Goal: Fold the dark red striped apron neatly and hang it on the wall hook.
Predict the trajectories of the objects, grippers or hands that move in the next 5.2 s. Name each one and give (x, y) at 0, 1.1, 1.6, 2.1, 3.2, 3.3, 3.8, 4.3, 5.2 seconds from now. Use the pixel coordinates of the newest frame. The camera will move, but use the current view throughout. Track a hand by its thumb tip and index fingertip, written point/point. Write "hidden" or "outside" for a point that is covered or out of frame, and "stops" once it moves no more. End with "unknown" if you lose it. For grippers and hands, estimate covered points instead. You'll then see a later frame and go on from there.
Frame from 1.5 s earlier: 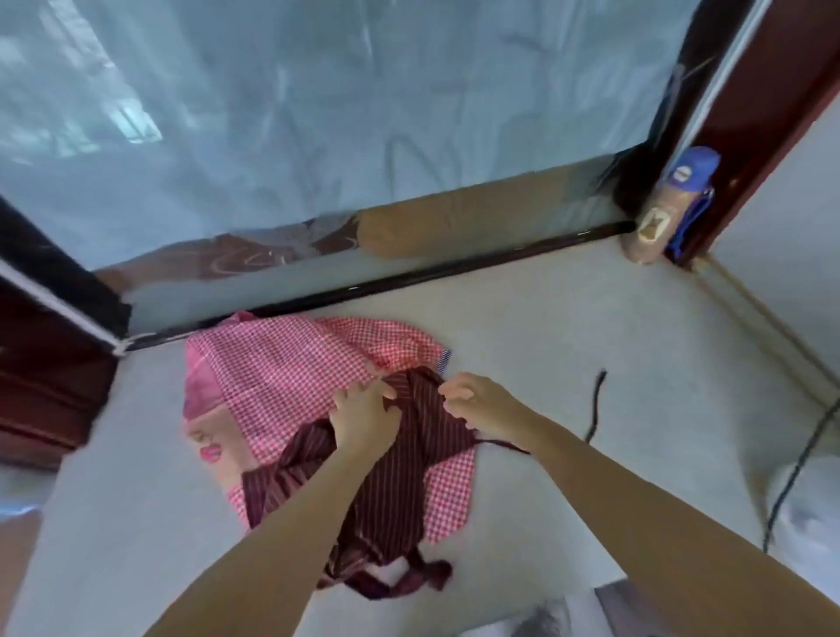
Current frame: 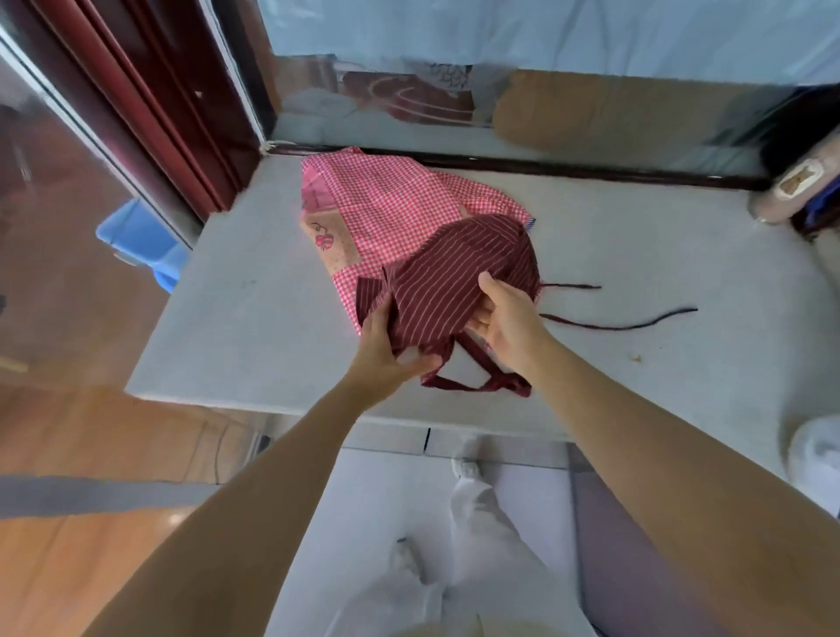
dark red striped apron: (446, 282) (542, 608) outside outside outside outside outside outside outside
left hand: (439, 354)/(405, 304) (502, 567)/(486, 533) (478, 496)/(490, 486) (470, 549)/(471, 539) (508, 601)/(532, 600) (505, 618)/(522, 611) (488, 593)/(535, 607) outside/(469, 576) (488, 528)/(505, 532)
right hand: (478, 279)/(459, 282) (521, 484)/(511, 498) (542, 554)/(527, 535) (556, 518)/(546, 528) (558, 599)/(520, 531) (542, 596)/(517, 553) (530, 618)/(483, 567) (544, 575)/(543, 565) (533, 523)/(527, 514)

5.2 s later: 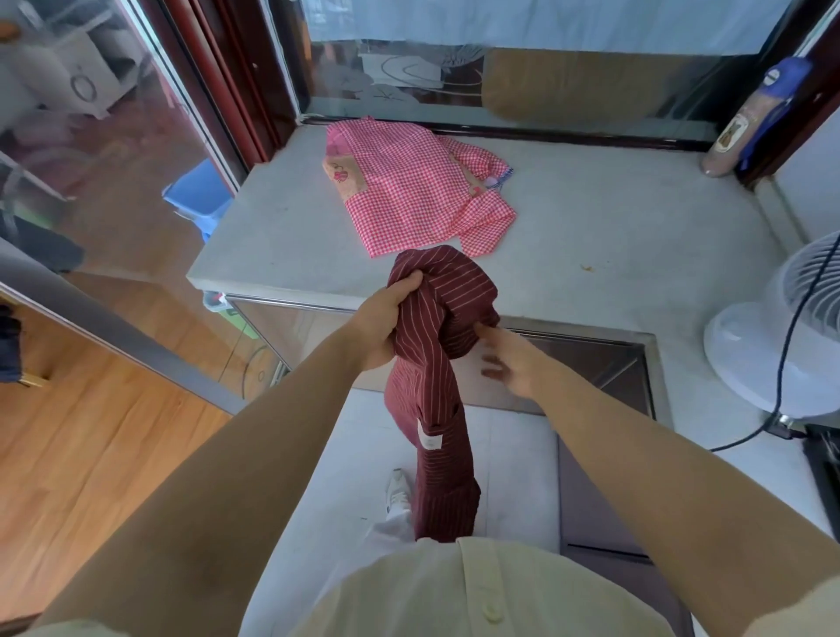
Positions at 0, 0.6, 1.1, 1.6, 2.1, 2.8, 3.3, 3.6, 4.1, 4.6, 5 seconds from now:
dark red striped apron: (430, 381) (432, 415) (457, 417) (448, 418) (428, 405) (432, 431) (438, 385) (448, 385) (445, 390) (479, 396) (488, 355)
left hand: (424, 275)/(438, 289) (370, 394)/(361, 401) (374, 419)/(369, 414) (365, 364)/(360, 350) (333, 359)/(343, 359) (418, 366)/(420, 336) (406, 346)/(400, 345) (440, 337)/(447, 305) (460, 315)/(463, 321) (403, 296)/(415, 285) (375, 270)/(382, 257)
right hand: (471, 325)/(470, 330) (514, 380)/(518, 386) (525, 405)/(523, 405) (525, 344)/(526, 329) (498, 365)/(498, 358) (441, 363)/(438, 350) (466, 328)/(467, 329) (451, 329)/(453, 330) (478, 381)/(460, 360) (526, 380)/(522, 382) (577, 344)/(573, 340)

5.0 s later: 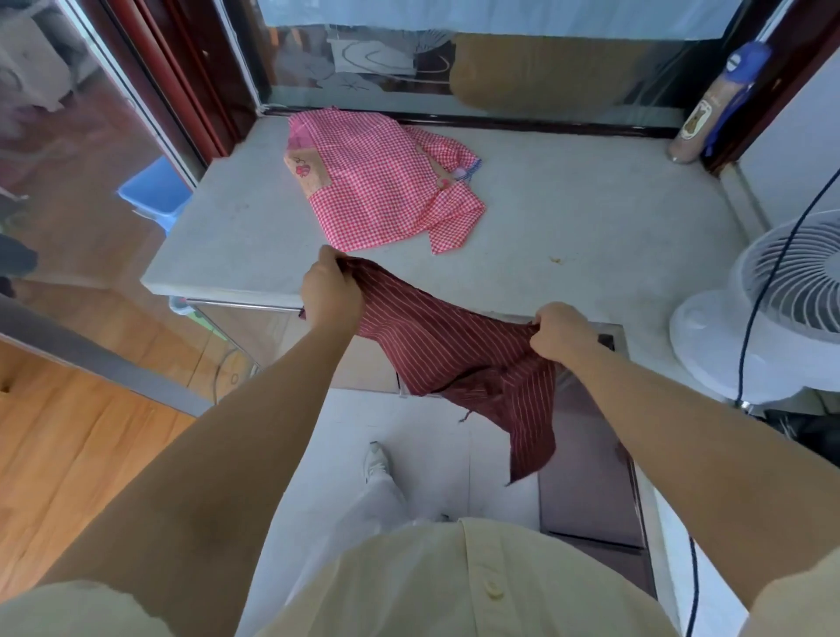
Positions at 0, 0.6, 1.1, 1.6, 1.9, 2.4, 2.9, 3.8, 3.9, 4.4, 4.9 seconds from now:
dark red striped apron: (453, 355) (415, 232) (385, 194) (396, 228) (389, 224) (387, 219) (385, 216) (418, 213) (420, 208) (417, 221) (413, 221)
left hand: (331, 272)/(339, 258) (291, 166)/(295, 162) (314, 135)/(308, 116) (387, 227)/(395, 191) (381, 235)/(392, 191) (373, 237)/(383, 187) (379, 240)/(365, 195) (403, 246)/(370, 206) (408, 242)/(370, 210) (396, 229)/(368, 226) (379, 197)/(377, 212)
right hand: (543, 339)/(539, 335) (468, 178)/(468, 173) (415, 154)/(413, 147) (455, 234)/(452, 249) (426, 256)/(417, 256) (426, 241)/(421, 251) (432, 226)/(427, 234) (536, 179)/(537, 184) (527, 162)/(528, 153) (501, 212)/(502, 219) (441, 258)/(451, 231)

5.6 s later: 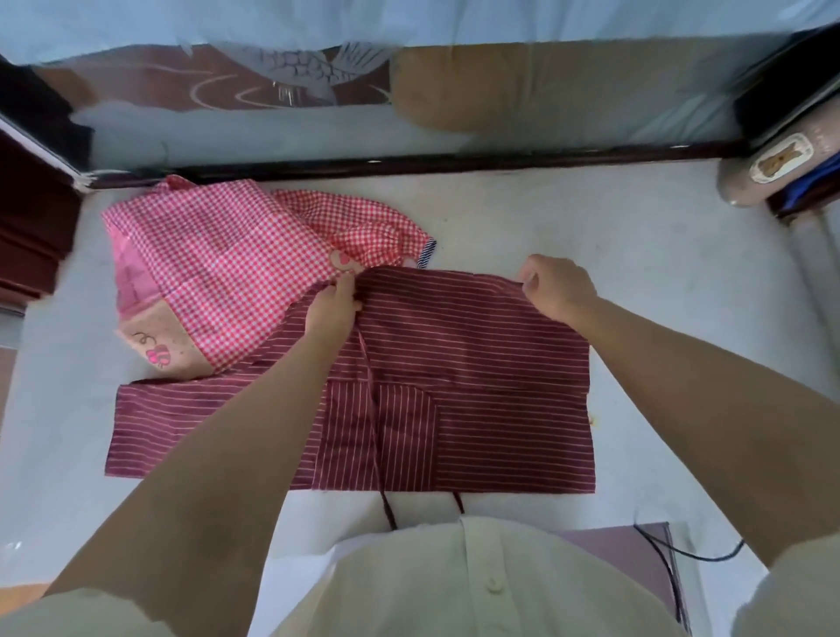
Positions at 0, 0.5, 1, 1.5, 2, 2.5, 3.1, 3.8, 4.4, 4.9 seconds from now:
dark red striped apron: (400, 387) (418, 379) (433, 386) (437, 389) (456, 397) (466, 372) (477, 351) (429, 377) (405, 377) (406, 378)
left hand: (347, 274)/(362, 299) (424, 274)/(401, 266) (457, 262)/(437, 282) (499, 317)/(508, 274) (527, 318)/(545, 316) (560, 290)/(551, 285) (553, 276)/(553, 249) (356, 336)/(336, 332) (356, 317)/(354, 280) (350, 330)/(369, 297)
right hand: (530, 280)/(524, 278) (557, 323)/(560, 309) (564, 309)/(562, 308) (550, 338)/(550, 325) (571, 349)/(569, 340) (561, 359)/(549, 362) (620, 381)/(642, 388) (483, 321)/(479, 323) (388, 266)/(385, 269) (420, 310)/(413, 304)

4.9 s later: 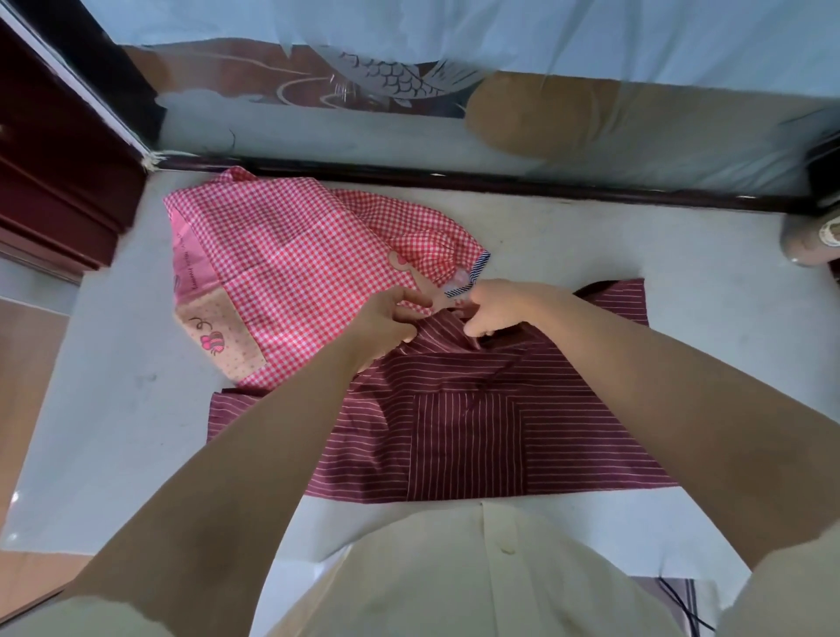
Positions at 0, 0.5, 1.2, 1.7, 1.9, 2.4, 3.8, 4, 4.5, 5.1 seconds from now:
dark red striped apron: (453, 401) (464, 385) (441, 395) (441, 390) (429, 400) (412, 409) (552, 429) (561, 412) (559, 399) (548, 402)
left hand: (402, 345)/(424, 313) (410, 293)/(407, 290) (317, 397)/(304, 380) (242, 439)/(201, 459) (223, 441)/(215, 443) (193, 451)/(185, 448) (538, 476)/(517, 430) (499, 450)/(467, 409) (466, 439)/(450, 432) (448, 450)/(420, 431)
right hand: (475, 333)/(468, 326) (523, 210)/(531, 163) (374, 334)/(360, 326) (342, 411)/(330, 369) (329, 444)/(325, 375) (313, 469)/(319, 395) (622, 414)/(613, 426) (679, 440)/(665, 448) (664, 434)/(661, 437) (654, 441)/(652, 434)

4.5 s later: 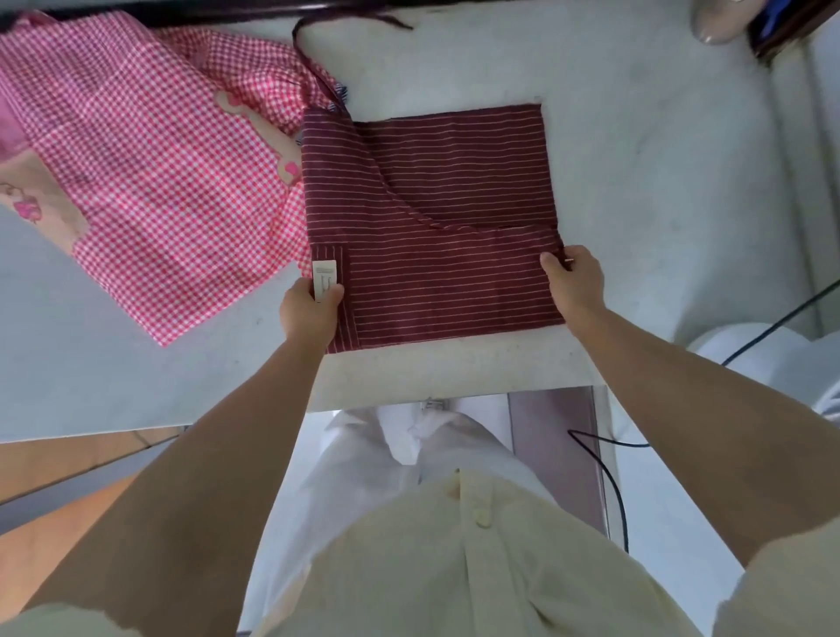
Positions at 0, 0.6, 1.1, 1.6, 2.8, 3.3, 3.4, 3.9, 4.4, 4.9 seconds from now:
dark red striped apron: (433, 230) (423, 236) (425, 238) (418, 240) (414, 215) (415, 216) (415, 219) (418, 212) (417, 224) (436, 216)
left hand: (337, 284)/(328, 284) (324, 300)/(293, 286) (361, 354)/(376, 305) (365, 326)/(357, 318) (319, 241)/(320, 243) (303, 236)/(300, 243) (301, 237)/(300, 246) (312, 229)/(292, 206) (377, 228)/(353, 192) (404, 206)/(395, 162)
right hand: (548, 250)/(551, 258) (540, 260)/(542, 256) (461, 348)/(450, 293) (441, 299)/(435, 288) (515, 230)/(511, 231) (527, 196)/(527, 207) (526, 197)/(528, 209) (509, 192)/(534, 159) (468, 207)/(473, 167) (504, 227)/(535, 195)

